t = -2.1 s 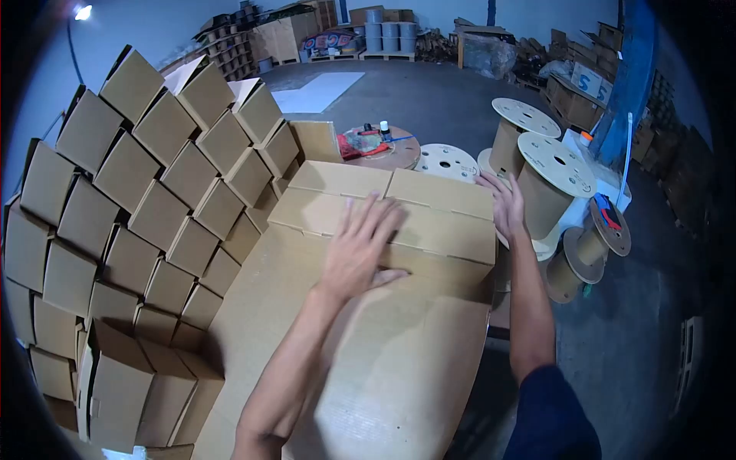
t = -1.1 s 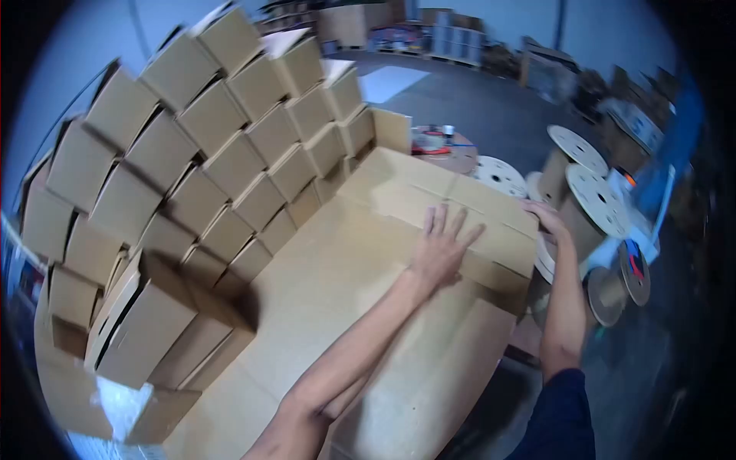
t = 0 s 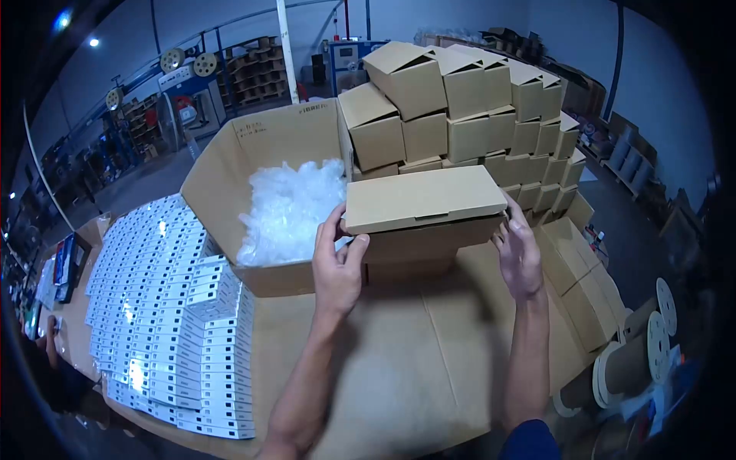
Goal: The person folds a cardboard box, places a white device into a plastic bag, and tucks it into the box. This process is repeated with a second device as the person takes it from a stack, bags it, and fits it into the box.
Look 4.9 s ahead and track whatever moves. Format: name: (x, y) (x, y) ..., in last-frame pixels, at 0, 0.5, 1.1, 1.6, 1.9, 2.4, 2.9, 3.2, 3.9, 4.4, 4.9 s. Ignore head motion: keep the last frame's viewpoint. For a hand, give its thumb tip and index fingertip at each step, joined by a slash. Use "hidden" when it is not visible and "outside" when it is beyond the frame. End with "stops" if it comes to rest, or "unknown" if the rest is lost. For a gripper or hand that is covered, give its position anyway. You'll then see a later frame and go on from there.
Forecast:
brown cardboard box with hinged lid: (423, 214) (359, 361) (341, 309) (353, 295) (356, 292) (347, 292) stops
white square device: hidden hidden hidden hidden hidden hidden (193, 301) (204, 315) (294, 202) (319, 153) (283, 162)
clear plastic bag: hidden hidden hidden hidden hidden hidden hidden hidden (258, 216) (287, 153) (251, 173)
left hand: (364, 236)/(347, 207) (300, 348)/(291, 349) (318, 320)/(298, 300) (306, 292)/(298, 294) (305, 288)/(299, 289) (304, 322)/(283, 302) (213, 322)/(197, 300) (206, 327)/(200, 307) (262, 215)/(259, 204) (275, 150)/(273, 148) (223, 156)/(228, 157)
right hand: (510, 224)/(497, 192) (396, 388)/(417, 348) (375, 325)/(378, 283) (417, 285)/(404, 282) (419, 278)/(408, 278) (409, 291)/(422, 274) (233, 305)/(212, 273) (230, 306)/(212, 274) (295, 223)/(284, 219) (286, 173)/(310, 147) (266, 181)/(274, 196)

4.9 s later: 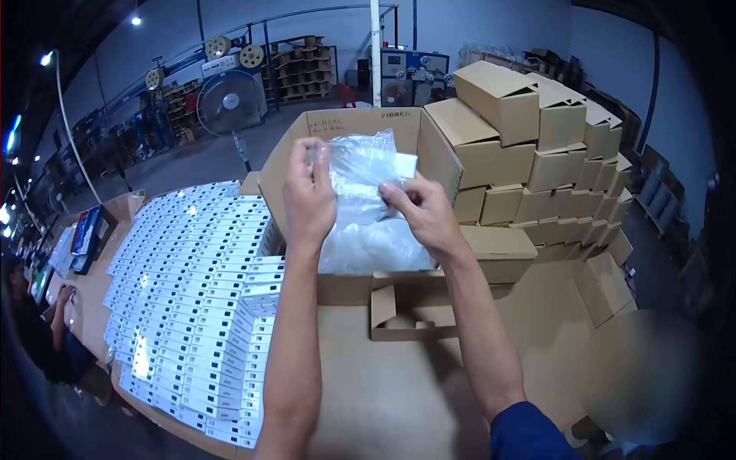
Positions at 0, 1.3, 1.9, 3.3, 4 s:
white square device: (399, 170) (451, 405) (489, 388) (403, 396) (409, 410)
clear plastic bag: (359, 175) (411, 408) (417, 421) (404, 426) (410, 412)
left hand: (326, 150)/(329, 152) (355, 374)/(345, 359) (418, 435)/(411, 416) (378, 406)/(390, 393) (372, 407)/(385, 384)
right hand: (380, 187)/(381, 204) (437, 417)/(432, 414) (500, 392)/(522, 370) (437, 402)/(434, 390) (443, 396)/(437, 392)

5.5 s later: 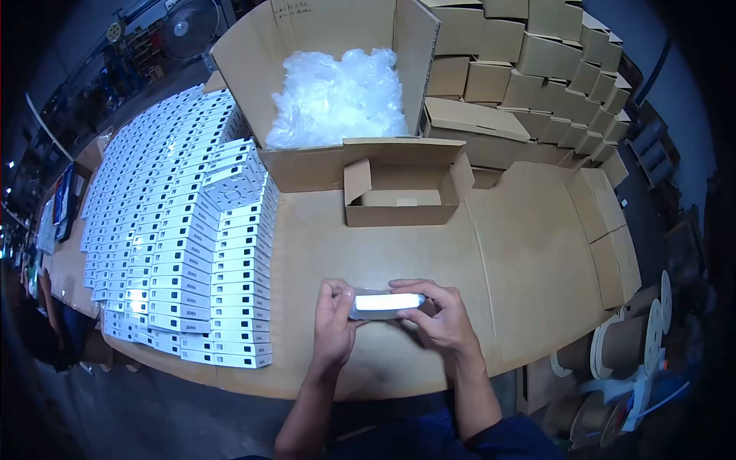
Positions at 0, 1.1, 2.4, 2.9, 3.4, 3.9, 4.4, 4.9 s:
white square device: (386, 304) (430, 169) (444, 187) stops
clear plastic bag: (383, 304) (428, 166) (444, 186) stops
white square device: hidden hidden (209, 181) (213, 192) (269, 146) (359, 54) (361, 28) (380, 28)
clear plastic bag: hidden hidden hidden hidden hidden (298, 88) (320, 44) (332, 43)
left hand: (347, 288)/(356, 286) (360, 250)/(355, 203) (246, 212)/(223, 185) (225, 205)/(220, 185) (270, 194)/(257, 165) (287, 88)/(278, 83) (300, 43)/(292, 43) (294, 32)/outside
right hand: (399, 314)/(396, 291) (441, 193)/(446, 188) (319, 206)/(305, 172) (262, 177)/(239, 146) (293, 157)/(278, 162) (348, 82)/(343, 81) (339, 42)/(342, 47) (360, 34)/(357, 50)

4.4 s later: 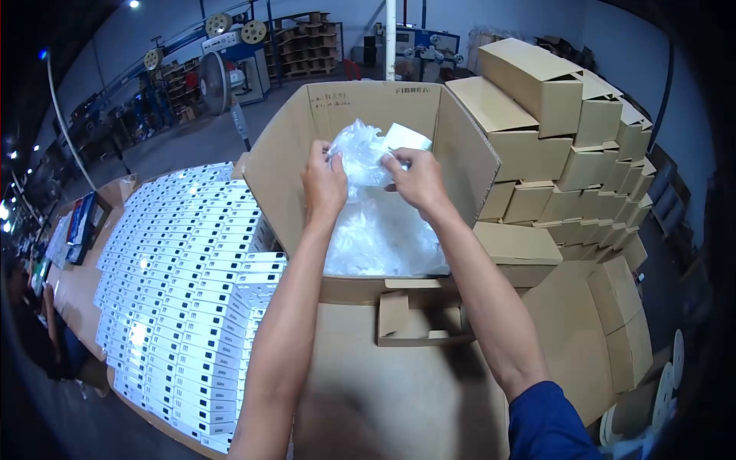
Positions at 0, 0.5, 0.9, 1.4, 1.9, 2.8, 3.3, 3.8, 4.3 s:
white square device: (407, 143) (428, 145) (435, 153) (437, 156) (475, 347) (478, 410) (461, 412) (508, 428) (477, 438)
clear plastic bag: (361, 155) (375, 158) (380, 163) (358, 160) (397, 358) (434, 401) (413, 418) (418, 431) (416, 431)
left hand: (340, 151)/(330, 149) (335, 142)/(345, 99) (338, 186)/(355, 136) (342, 162)/(342, 161) (328, 354)/(322, 349) (395, 412)/(392, 398) (423, 433)/(415, 417) (417, 439)/(410, 426) (419, 439)/(414, 422)
right hand: (383, 159)/(385, 161) (407, 151)/(401, 168) (427, 143)/(410, 145) (418, 151)/(407, 155) (437, 378)/(440, 377) (456, 426)/(447, 422) (441, 437)/(436, 433) (497, 440)/(539, 429) (497, 444)/(478, 450)

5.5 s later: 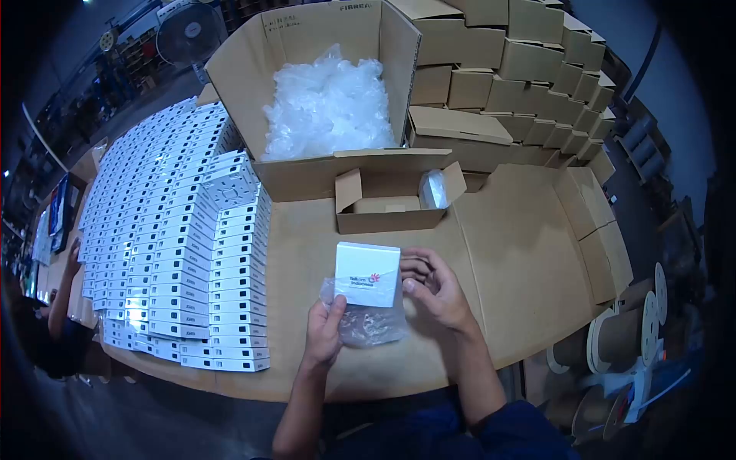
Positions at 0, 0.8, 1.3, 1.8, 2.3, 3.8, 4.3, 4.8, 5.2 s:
white square device: (368, 275) (382, 305) (391, 300) (374, 298) (378, 306) (424, 178) (426, 187) (420, 192) (420, 192)
clear plastic bag: (366, 314) (380, 310) (385, 301) (369, 296) (374, 304) (423, 173) (426, 184) (419, 191) (419, 191)
left hand: (339, 296)/(353, 284) (343, 300)/(363, 279) (366, 304)/(358, 267) (348, 290)/(362, 293) (336, 286)/(352, 293) (353, 255)/(349, 210) (347, 250)/(348, 211) (327, 248)/(312, 198) (229, 206)/(208, 172)
right hand: (405, 279)/(402, 259) (418, 294)/(412, 289) (391, 313)/(395, 287) (419, 283)/(414, 282) (386, 314)/(384, 293) (433, 200)/(439, 199) (426, 197)/(432, 196) (415, 219)/(432, 188) (308, 224)/(293, 179)

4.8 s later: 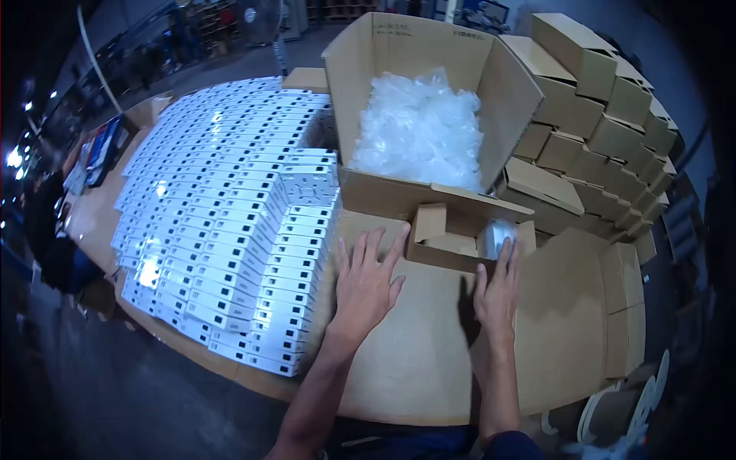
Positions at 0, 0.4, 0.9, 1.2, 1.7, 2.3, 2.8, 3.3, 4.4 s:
white square device: hidden hidden (299, 194) (302, 205) (398, 176) (454, 106) (446, 65) (470, 48) (482, 319)
clear plastic bag: hidden hidden hidden hidden hidden (396, 109) (409, 81) (419, 69) (440, 323)
left hand: (401, 276)/(403, 227) (312, 209)/(299, 168) (293, 208)/(299, 189) (297, 217)/(297, 198) (368, 197)/(360, 176) (398, 117)/(391, 109) (385, 67)/(383, 67) (390, 56)/(378, 41) (433, 331)/(444, 320)
right hand: (485, 267)/(508, 242) (399, 254)/(399, 208) (340, 189)/(328, 146) (337, 189)/(333, 146) (413, 189)/(396, 191) (428, 132)/(441, 111) (430, 75)/(435, 82) (453, 65)/(455, 61) (461, 340)/(468, 332)

